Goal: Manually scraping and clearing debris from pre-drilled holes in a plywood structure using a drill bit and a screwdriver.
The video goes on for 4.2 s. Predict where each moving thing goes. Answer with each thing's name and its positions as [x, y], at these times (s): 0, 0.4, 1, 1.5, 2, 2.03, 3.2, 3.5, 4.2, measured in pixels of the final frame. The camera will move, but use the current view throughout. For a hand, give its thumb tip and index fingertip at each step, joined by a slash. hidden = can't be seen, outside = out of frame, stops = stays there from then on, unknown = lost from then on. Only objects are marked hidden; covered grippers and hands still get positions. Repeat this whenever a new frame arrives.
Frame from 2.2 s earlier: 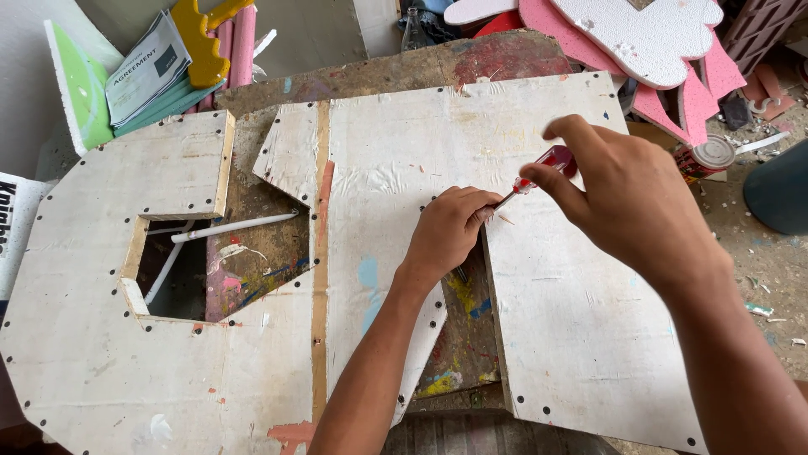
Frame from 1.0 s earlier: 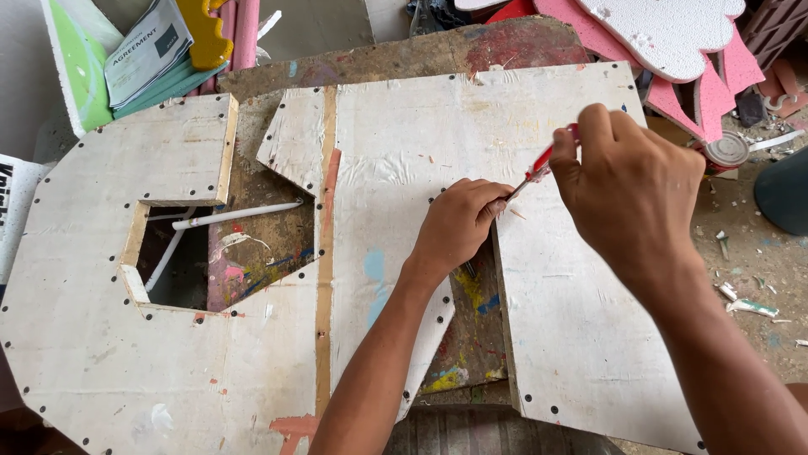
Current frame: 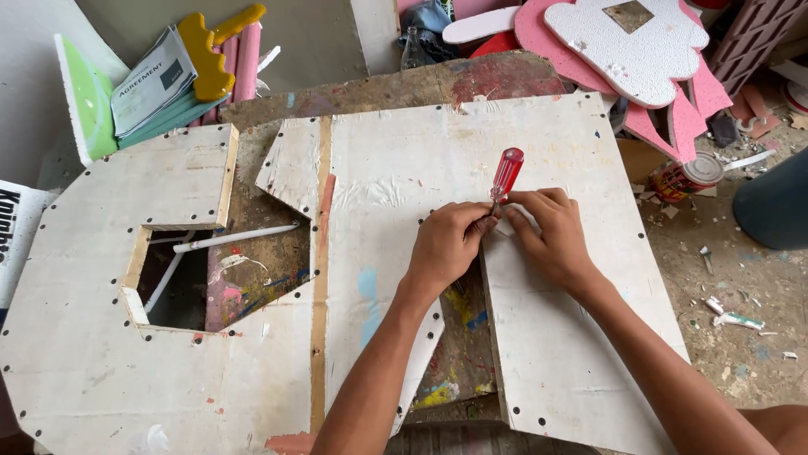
red-handled screwdriver: [505, 177] [511, 180] [516, 175] [519, 178] [520, 185] [523, 183] [496, 181] [527, 161] hidden
left hand: [489, 216]/[499, 210] [494, 218]/[501, 209] [490, 220]/[501, 209] [488, 217]/[497, 213] [485, 216]/[497, 213] [484, 216]/[497, 213] [531, 188]/[500, 143] [541, 133]/[540, 180] [523, 131]/[523, 175]
right hand: [511, 209]/[502, 201] [511, 188]/[495, 148] [493, 185]/[515, 160] [509, 183]/[520, 153] [514, 191]/[513, 164] [511, 190]/[517, 165] [517, 183]/[516, 175] [529, 196]/[542, 179] [524, 193]/[537, 178]

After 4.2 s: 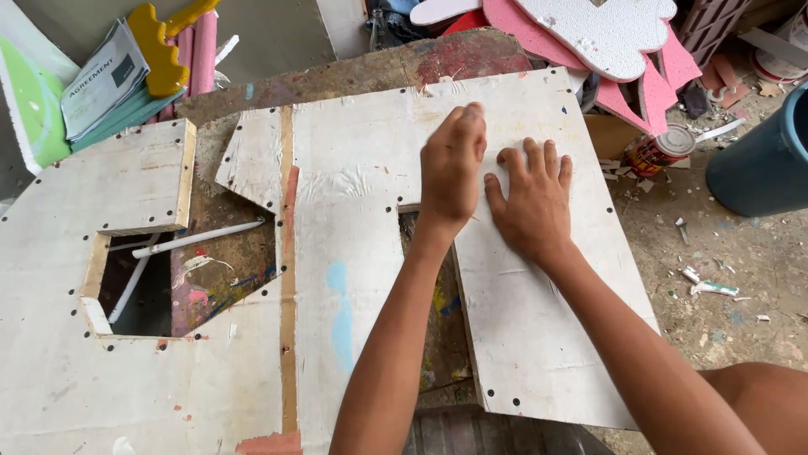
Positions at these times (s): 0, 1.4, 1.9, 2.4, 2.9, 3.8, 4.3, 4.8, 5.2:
red-handled screwdriver: hidden [467, 161] [467, 153] [468, 152] [499, 154] [471, 160] [469, 158] [460, 155] [469, 146]
left hand: [475, 110]/[480, 156] [486, 106]/[483, 153] [486, 100]/[475, 146] [487, 109]/[470, 152] [510, 117]/[504, 163] [465, 111]/[478, 158] [486, 109]/[493, 147] [485, 105]/[465, 158] [475, 97]/[479, 158]

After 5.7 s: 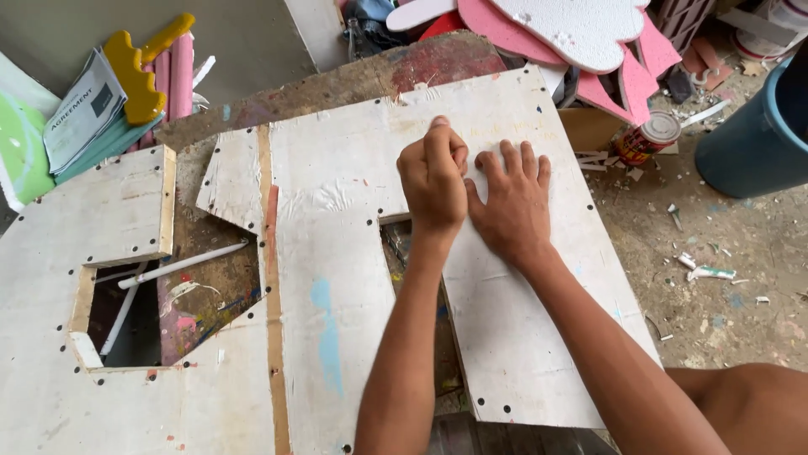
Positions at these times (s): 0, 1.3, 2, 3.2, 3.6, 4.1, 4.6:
red-handled screwdriver: hidden [449, 147] [448, 156] [431, 177] [428, 170] [425, 160] [439, 168]
left hand: [441, 120]/[457, 172] [457, 107]/[457, 161] [455, 123]/[453, 170] [446, 141]/[449, 179] [441, 142]/[452, 169] [445, 122]/[432, 152] [456, 116]/[448, 154]

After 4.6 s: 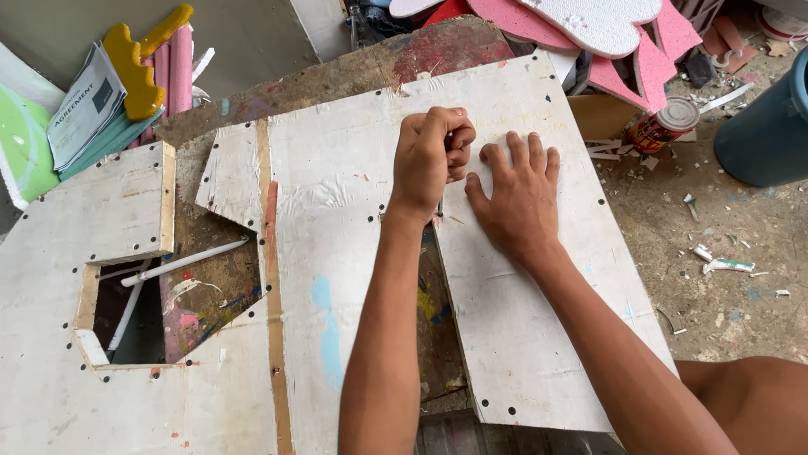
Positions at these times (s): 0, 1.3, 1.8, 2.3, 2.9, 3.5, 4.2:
red-handled screwdriver: [446, 162] [439, 162] [444, 155] [447, 164] [415, 163] [420, 172] [425, 183]
left hand: [463, 106]/[454, 147] [481, 125]/[457, 140] [480, 115]/[465, 169] [449, 117]/[452, 177] [415, 111]/[408, 165] [419, 113]/[434, 162] [408, 114]/[413, 160]

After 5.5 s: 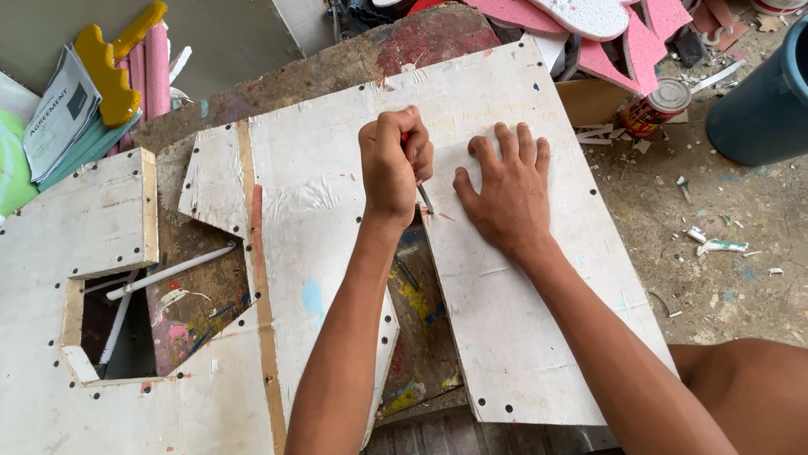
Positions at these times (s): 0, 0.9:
left hand: [411, 108]/[407, 157] [421, 121]/[428, 148]

